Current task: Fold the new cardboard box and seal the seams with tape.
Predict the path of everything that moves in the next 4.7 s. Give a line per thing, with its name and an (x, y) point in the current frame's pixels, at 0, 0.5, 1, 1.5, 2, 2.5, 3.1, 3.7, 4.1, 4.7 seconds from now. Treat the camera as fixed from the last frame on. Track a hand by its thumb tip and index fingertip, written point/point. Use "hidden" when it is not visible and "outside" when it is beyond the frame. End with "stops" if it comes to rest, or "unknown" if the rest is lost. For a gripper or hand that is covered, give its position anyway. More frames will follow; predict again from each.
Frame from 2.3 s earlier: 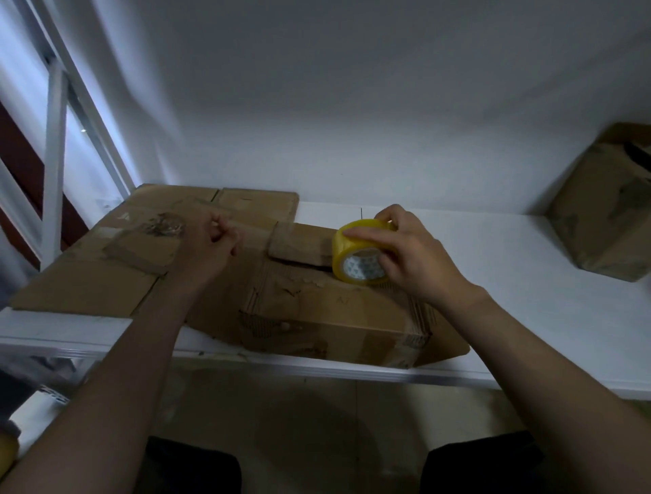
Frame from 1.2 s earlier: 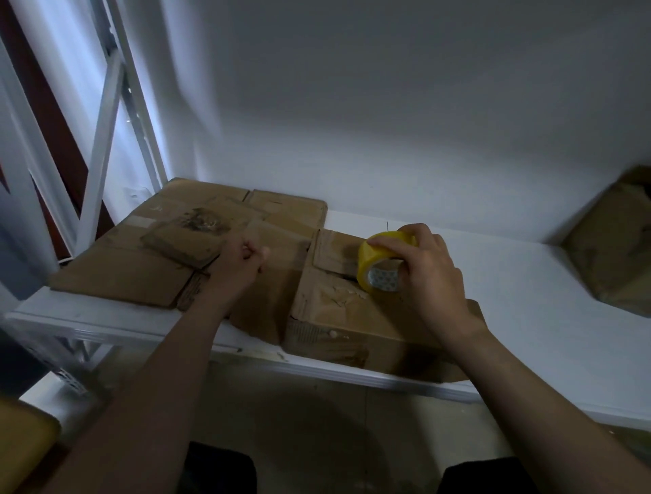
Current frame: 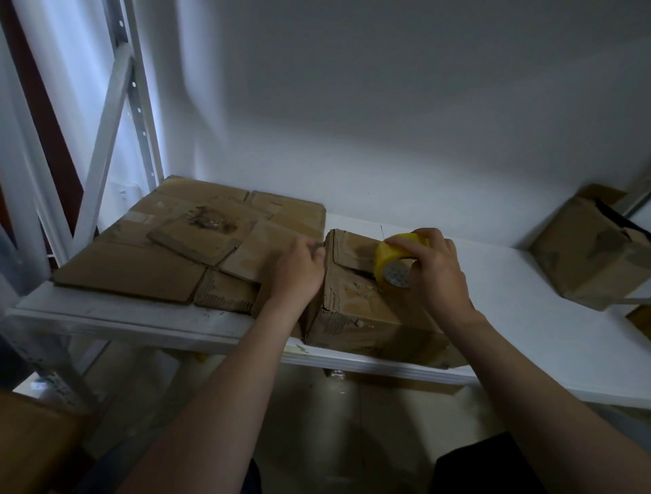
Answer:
yellow tape roll: (401, 262) (404, 257) (397, 247) (443, 265) (446, 268) (444, 270) (446, 269) (477, 287) (470, 303) (469, 303)
brown cardboard box with center seam: (381, 303) (388, 301) (392, 304) (393, 301) (400, 299) (405, 298) (399, 301) (402, 300) (401, 299) (384, 294)
left hand: (320, 246)/(312, 242) (368, 280)/(344, 240) (365, 277)/(341, 245) (371, 279)/(344, 248) (377, 276)/(340, 245) (395, 287)/(360, 256) (415, 294)/(377, 261) (418, 294)/(377, 260) (420, 293)/(377, 258) (482, 331)/(456, 279)
right hand: (411, 265)/(393, 238) (425, 260)/(426, 226) (419, 248)/(404, 221) (452, 263)/(431, 248) (467, 277)/(470, 242) (467, 276)/(473, 243) (469, 274)/(458, 249) (503, 286)/(473, 274) (490, 302)/(462, 288) (492, 298)/(462, 283)

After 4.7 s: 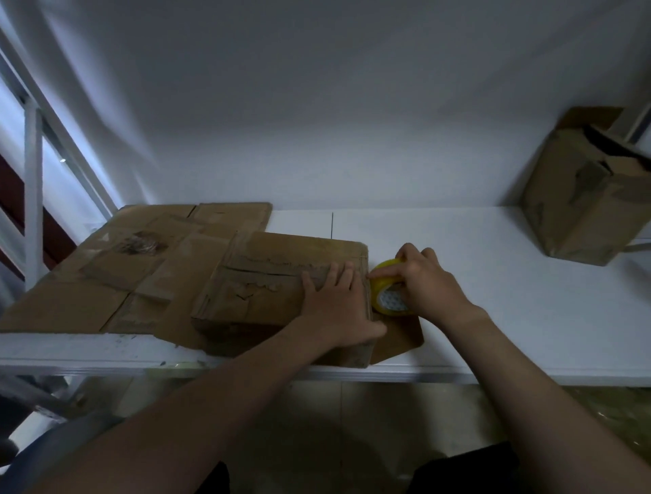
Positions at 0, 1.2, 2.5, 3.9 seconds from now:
yellow tape roll: (393, 288) (294, 316) (282, 359) (282, 359)
brown cardboard box with center seam: (285, 295) (273, 270) (285, 285) (273, 323)
left hand: (385, 323)/(362, 265) (251, 303)/(278, 268) (251, 323)/(268, 274) (266, 386)/(274, 368)
right hand: (404, 281)/(366, 269) (272, 328)/(283, 288) (303, 276)/(315, 257) (265, 372)/(269, 335)

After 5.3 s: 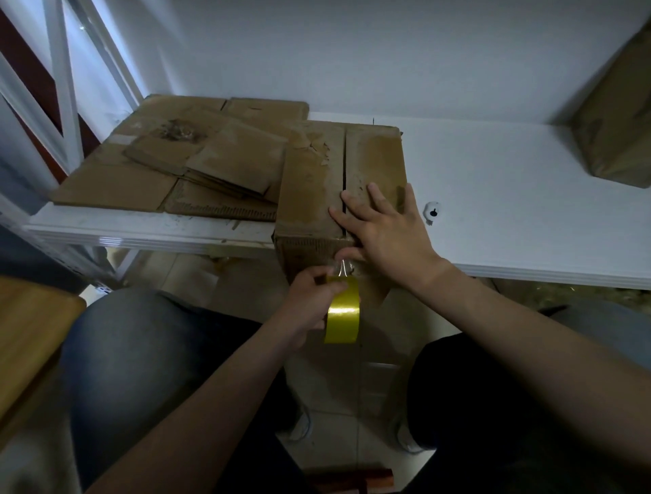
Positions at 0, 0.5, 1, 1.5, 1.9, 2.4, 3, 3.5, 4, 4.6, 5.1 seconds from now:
yellow tape roll: (343, 310) (343, 292) (341, 301) (341, 296) (341, 297) (340, 301) (341, 303) (336, 298) (335, 298) (337, 300) (335, 311)
brown cardboard box with center seam: (342, 207) (350, 195) stops
small white box cutter: (431, 212) (431, 212) (431, 212) (431, 212) (445, 216) (450, 187) (352, 250) (390, 251) (454, 215) (446, 224) (440, 232)
left hand: (348, 281)/(337, 269) (352, 254)/(347, 251) (346, 262)/(347, 262) (341, 262)/(345, 258) (345, 262)/(345, 258) (344, 261)/(345, 260) (341, 258)/(343, 263) (337, 257)/(339, 262) (340, 254)/(339, 258) (341, 257)/(342, 261) (339, 273)/(339, 277)
right hand: (338, 254)/(337, 211) (341, 230)/(339, 189) (343, 242)/(342, 185) (451, 220)/(427, 200) (446, 225)/(447, 218) (445, 189)/(454, 184) (348, 254)/(346, 248) (383, 254)/(384, 250) (452, 214)/(455, 205) (393, 196)/(388, 177) (355, 248)/(355, 194)

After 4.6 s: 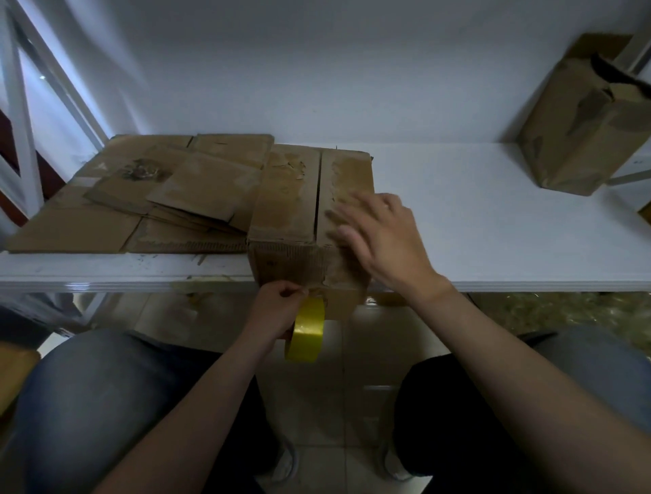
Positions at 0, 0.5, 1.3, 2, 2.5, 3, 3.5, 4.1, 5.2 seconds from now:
yellow tape roll: (305, 329) (303, 340) (284, 332) (303, 269) (317, 268) (348, 263) (391, 262) (434, 261) (396, 251)
left hand: (306, 285)/(307, 289) (305, 301)/(305, 306) (286, 280)/(289, 284) (284, 250)/(287, 253) (277, 231)/(278, 228) (254, 196)/(257, 202) (222, 189)/(226, 195) (224, 211)/(228, 217) (242, 223)/(250, 219)
right hand: (344, 224)/(341, 205) (319, 275)/(314, 223) (307, 270)/(321, 216) (292, 285)/(302, 242) (313, 282)/(301, 243) (340, 268)/(331, 235) (383, 270)/(371, 241) (417, 271)/(403, 250) (382, 261)/(375, 242)

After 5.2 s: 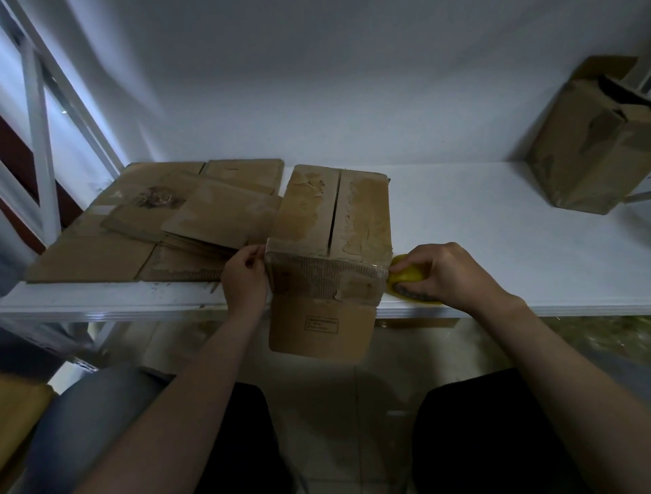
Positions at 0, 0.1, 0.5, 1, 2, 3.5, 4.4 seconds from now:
yellow tape roll: (413, 279) (413, 278) (416, 281) (414, 278) (415, 287) (429, 281) (404, 291)
brown cardboard box with center seam: (330, 250) (329, 249) (331, 249) (329, 245) (320, 248) (324, 253) (315, 250)
left hand: (256, 252)/(263, 247) (255, 252)/(262, 248) (264, 246)/(250, 235) (406, 288)/(395, 249) (314, 256)/(271, 227) (269, 275)/(258, 255) (362, 279)/(342, 242)
right hand: (399, 289)/(391, 269) (398, 288)/(391, 269) (399, 287)/(391, 270) (397, 287)/(390, 269) (402, 304)/(391, 281) (326, 287)/(322, 235) (378, 284)/(383, 237)

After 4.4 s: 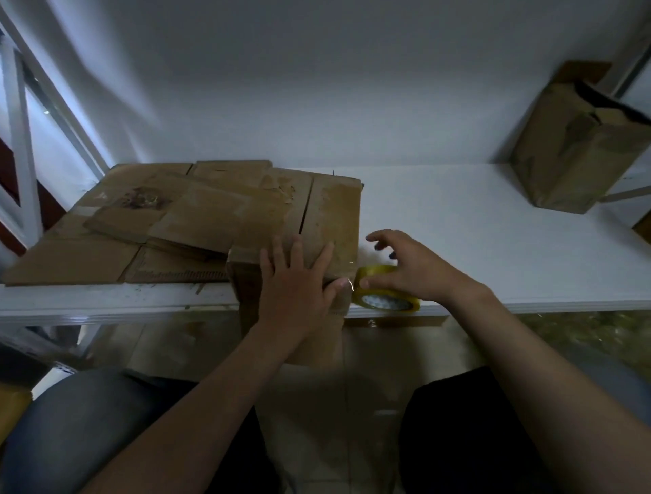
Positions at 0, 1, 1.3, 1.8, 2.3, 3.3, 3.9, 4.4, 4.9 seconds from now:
yellow tape roll: (386, 289) (397, 295) (385, 293) (351, 310) (325, 311) (323, 312) (323, 312) (331, 311) (336, 329)
brown cardboard box with center seam: (300, 250) (302, 251) (299, 252) (311, 239) (302, 233) (303, 228) (336, 220) (330, 224) (330, 224)
small white box cutter: hidden hidden hidden hidden (397, 276) (385, 275) (335, 250) (332, 268) (332, 269)
left hand: (345, 278)/(326, 242) (358, 270)/(322, 241) (362, 280)/(319, 245) (318, 285)/(314, 241) (282, 267)/(292, 230) (310, 279)/(295, 232) (312, 270)/(308, 230) (321, 280)/(318, 287) (327, 293)/(324, 293)
right hand: (361, 283)/(366, 236) (369, 265)/(389, 280) (359, 261)/(383, 282) (344, 288)/(356, 302) (317, 285)/(335, 307) (382, 277)/(384, 285) (327, 256)/(322, 250) (324, 274)/(318, 267) (326, 276)/(319, 268)

